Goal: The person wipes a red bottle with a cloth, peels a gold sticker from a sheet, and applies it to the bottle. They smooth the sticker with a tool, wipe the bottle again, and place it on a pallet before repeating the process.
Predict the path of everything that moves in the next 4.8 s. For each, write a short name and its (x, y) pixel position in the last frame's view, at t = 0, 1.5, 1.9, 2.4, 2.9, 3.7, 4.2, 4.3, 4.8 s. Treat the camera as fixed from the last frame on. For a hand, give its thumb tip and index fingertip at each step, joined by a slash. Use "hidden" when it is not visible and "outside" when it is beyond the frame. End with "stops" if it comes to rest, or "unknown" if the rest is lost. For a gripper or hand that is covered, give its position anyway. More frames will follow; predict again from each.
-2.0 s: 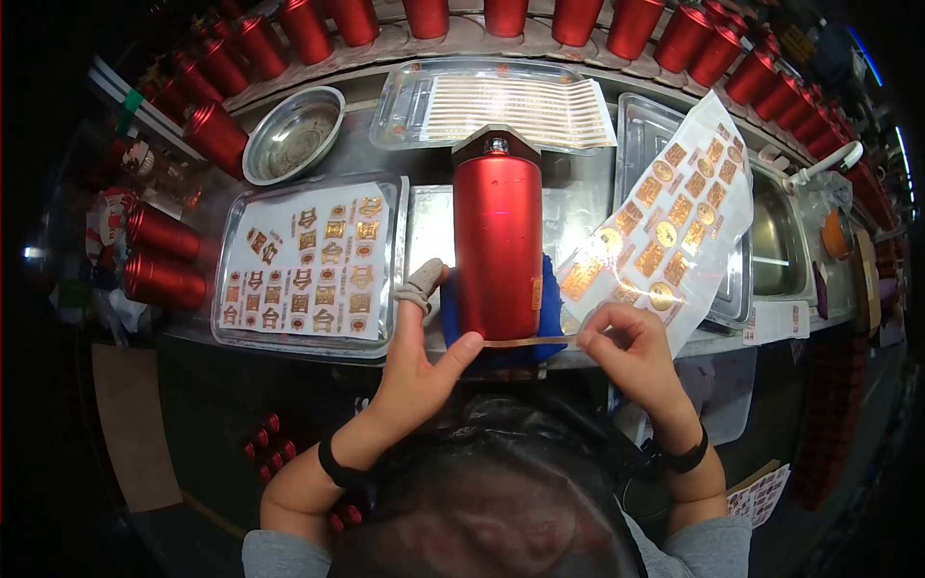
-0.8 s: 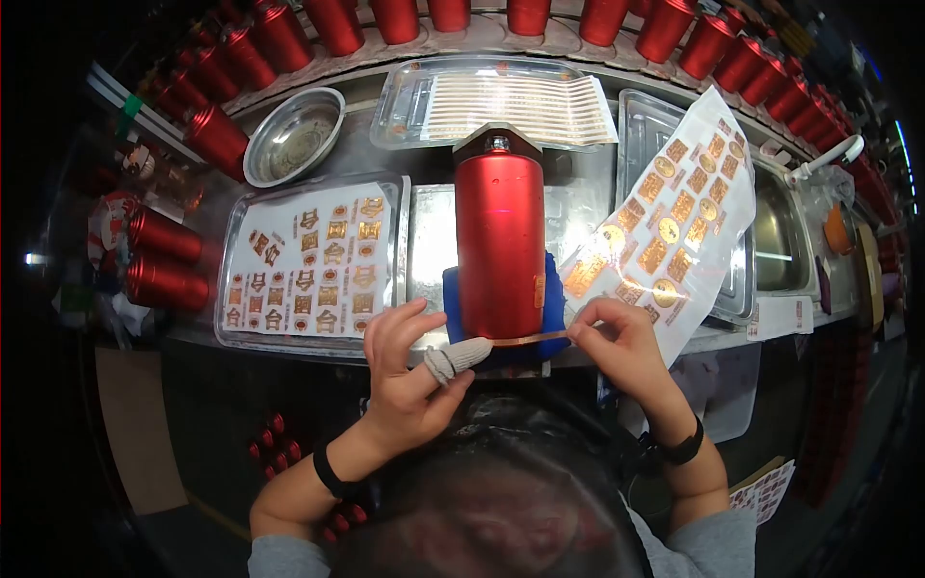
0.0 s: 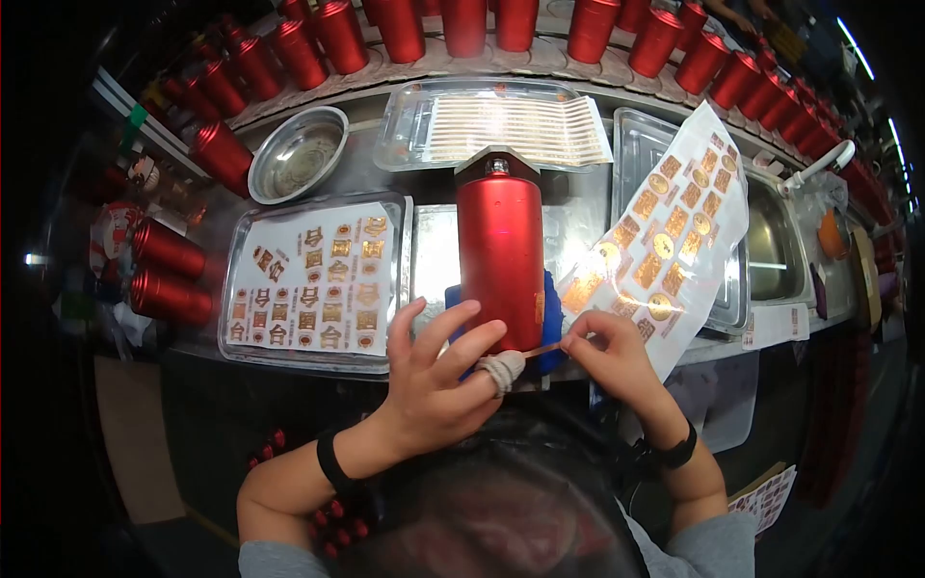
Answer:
thin gold sticker strip: (538, 351) (526, 355) (518, 357) (532, 353) (517, 356) (524, 355) (522, 359) (516, 359) (526, 356)
left hand: (489, 379)/(506, 369) (491, 366)/(505, 360) (493, 361)/(491, 351) (505, 363)/(513, 358) (481, 363)/(486, 357) (490, 365)/(501, 362) (500, 359)/(502, 352) (485, 359)/(486, 352) (489, 362)/(500, 356)
right hand: (564, 341)/(571, 348) (549, 352)/(554, 354) (541, 358)/(548, 360) (540, 355)/(547, 356) (544, 355)/(550, 355) (542, 351)/(548, 355) (543, 366)/(548, 366) (544, 365)/(550, 365) (549, 357)/(552, 358)

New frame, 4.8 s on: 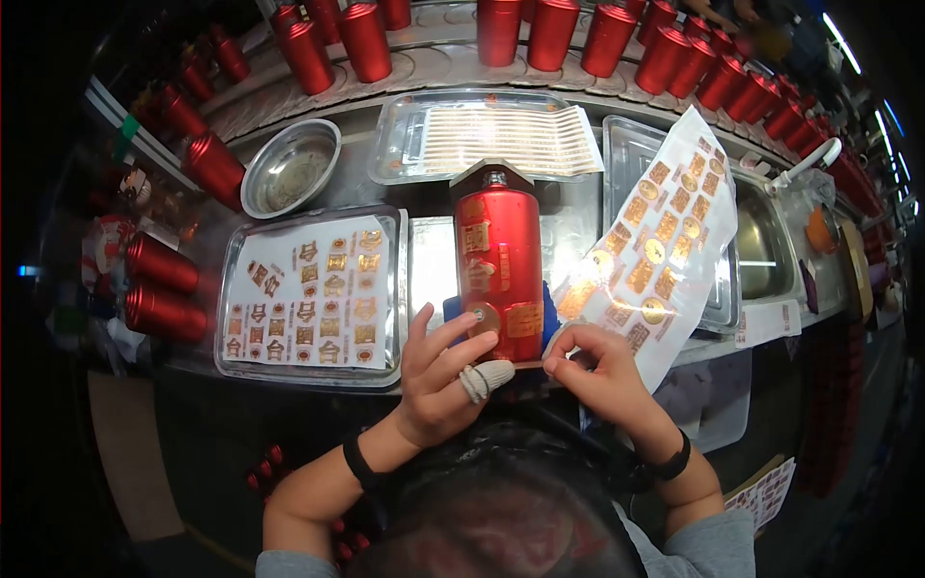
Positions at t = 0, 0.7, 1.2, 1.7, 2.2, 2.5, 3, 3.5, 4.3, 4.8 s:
thin gold sticker strip: (526, 364) (506, 367) (522, 365) (520, 367) (526, 365) (526, 366) (508, 368) (505, 367) (501, 367) (511, 367)
left hand: (491, 372)/(501, 365) (467, 371)/(462, 355) (483, 376)/(495, 370) (497, 368)/(496, 354) (495, 373)/(508, 372) (506, 366)/(513, 350) (475, 374)/(479, 367) (507, 370)/(518, 358) (472, 376)/(471, 361) (485, 373)/(487, 368)
right hand: (548, 364)/(551, 365) (543, 368)/(549, 367) (547, 361)/(551, 363) (541, 371)/(546, 372) (540, 365)/(547, 366) (541, 373)/(545, 371) (532, 367)/(538, 366) (537, 367)/(544, 366) (523, 362)/(544, 356) (526, 370)/(536, 370)

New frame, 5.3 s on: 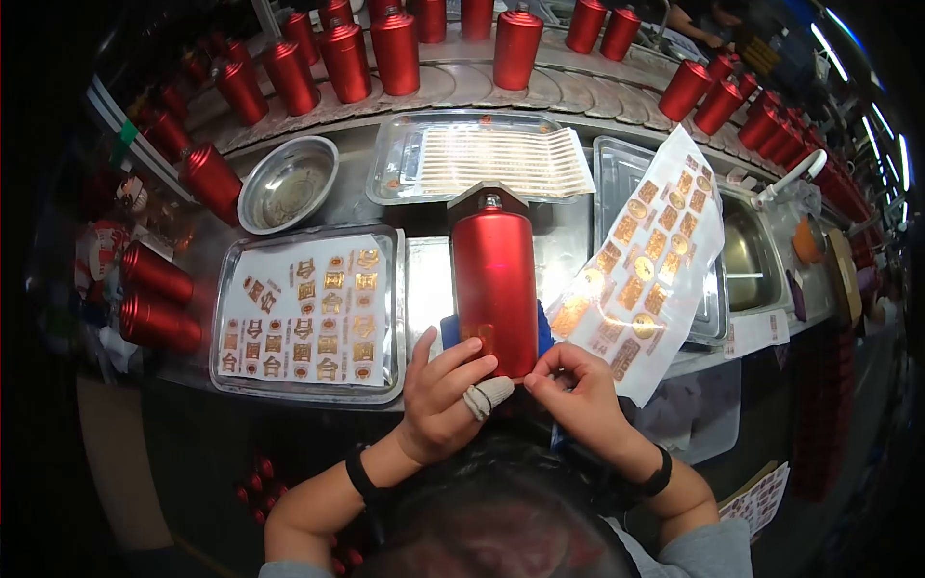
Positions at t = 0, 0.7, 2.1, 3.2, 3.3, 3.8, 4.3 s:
thin gold sticker strip: (517, 380) (515, 381) (505, 380) (509, 377) (509, 377) (494, 382) hidden
left hand: (489, 391)/(503, 387) (480, 393)/(497, 385) (477, 383)/(476, 320) (484, 377)/(481, 324) (488, 378)/(485, 324) (495, 378)/(485, 323) (480, 367)/(458, 312)
right hand: (529, 379)/(536, 382) (528, 379)/(543, 359) (548, 408)/(538, 399) (561, 384)/(548, 376) (562, 386)/(551, 378) (544, 399)/(522, 397) (483, 410)/(470, 401)

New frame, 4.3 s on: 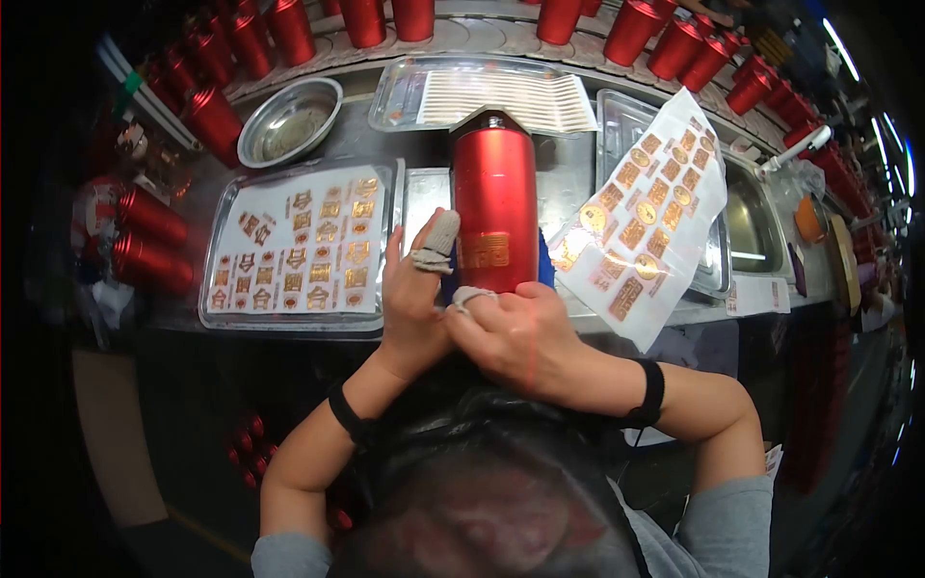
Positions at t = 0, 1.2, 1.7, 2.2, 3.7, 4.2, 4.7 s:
square gold character sticker: hidden hidden hidden (618, 258) (598, 271) (595, 300) (593, 303)
left hand: (475, 288)/(454, 221) (484, 301)/(456, 221) (480, 303)/(490, 219) (480, 316)/(459, 225) (479, 283)/(447, 206) stops
right hand: (478, 331)/(464, 318) (535, 323)/(519, 310) (550, 321)/(533, 310) (635, 259)/(634, 246) (580, 303)/(592, 273) (599, 342)/(597, 313) (599, 340)/(603, 313)

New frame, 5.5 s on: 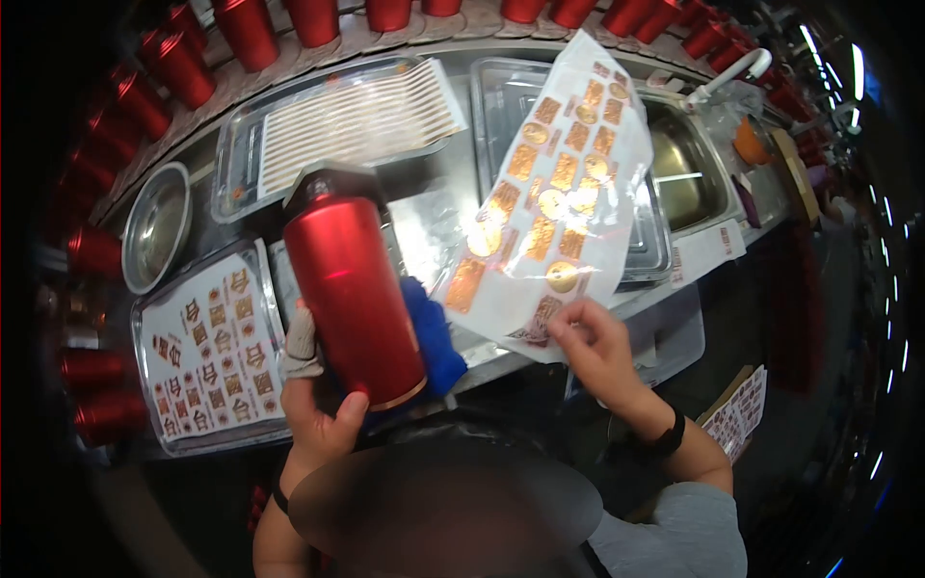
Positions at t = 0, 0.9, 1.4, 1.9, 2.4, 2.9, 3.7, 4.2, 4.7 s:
thin gold sticker strip: (400, 399) hidden hidden (384, 404) (371, 407) stops
square gold character sticker: (532, 334) (579, 226) (602, 165) (347, 174) (339, 296) (340, 287) (340, 277) stops
dark scraper tool: hidden hidden (661, 208) (416, 298) hidden hidden hidden hidden hidden
left hand: (363, 394)/(302, 312) (365, 401)/(305, 311) (415, 435)/(311, 314) (379, 408)/(308, 318) (320, 294)/(296, 245) (327, 318)/(293, 261) (329, 313)/(296, 261) (327, 314)/(295, 259) (311, 303)/(292, 255)
right hand: (551, 329)/(554, 328) (650, 207)/(656, 208) (626, 151)/(622, 159) (365, 204)/(367, 191) (380, 348)/(354, 334) (356, 315)/(384, 259) (354, 303)/(384, 256) (356, 297)/(381, 255) (359, 292)/(384, 256)

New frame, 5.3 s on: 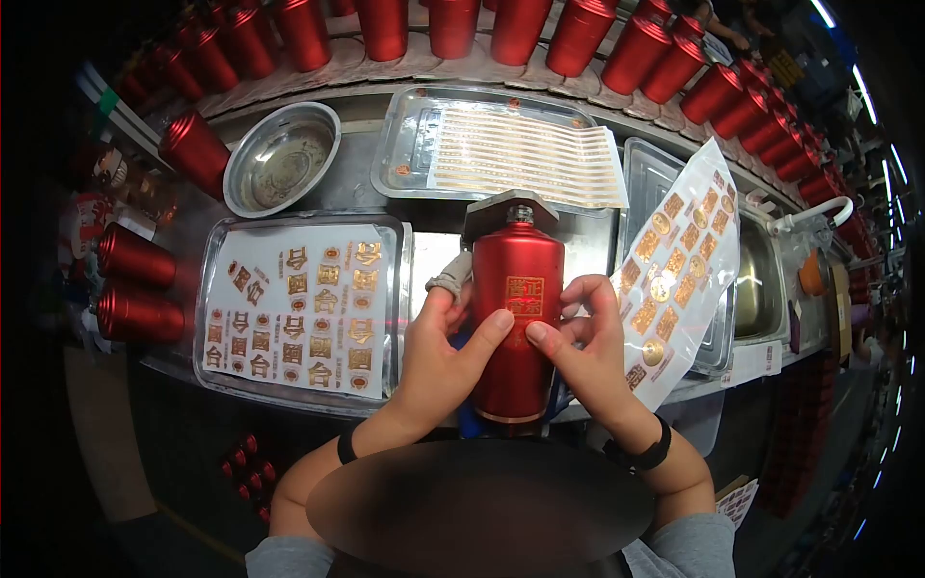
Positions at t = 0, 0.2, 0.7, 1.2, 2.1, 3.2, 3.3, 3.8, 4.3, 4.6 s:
red bottle: (516, 322) (516, 321) (510, 318) (515, 315) (516, 318) (511, 328) (511, 323) (503, 337) (519, 328) (522, 376)
thin gold sticker strip: (510, 419) (510, 419) (503, 416) hidden hidden hidden hidden (498, 433) (517, 400) (547, 465)
square gold character sticker: (523, 301) (524, 300) (524, 302) (522, 301) (517, 310) (519, 303) (519, 302) (515, 312) (532, 283) hidden
dark scraper tool: hidden hidden (628, 307) (544, 271) (536, 287) (539, 306) (595, 234) (549, 390) hidden hidden
left hand: (506, 316)/(476, 260) (507, 316)/(475, 260) (512, 336)/(475, 269) (510, 337)/(477, 269) (463, 312)/(473, 263) (487, 318)/(493, 269) (474, 324)/(473, 271) (457, 319)/(449, 263) (508, 206)/(502, 233) (489, 256)/(484, 263)
right hand: (531, 330)/(563, 297) (531, 329)/(563, 298) (630, 280)/(625, 278) (561, 301)/(567, 293) (529, 407)/(520, 411) (532, 312)/(545, 291) (576, 241)/(594, 225) (550, 402)/(536, 370) (491, 412)/(555, 310) (526, 459)/(576, 361)

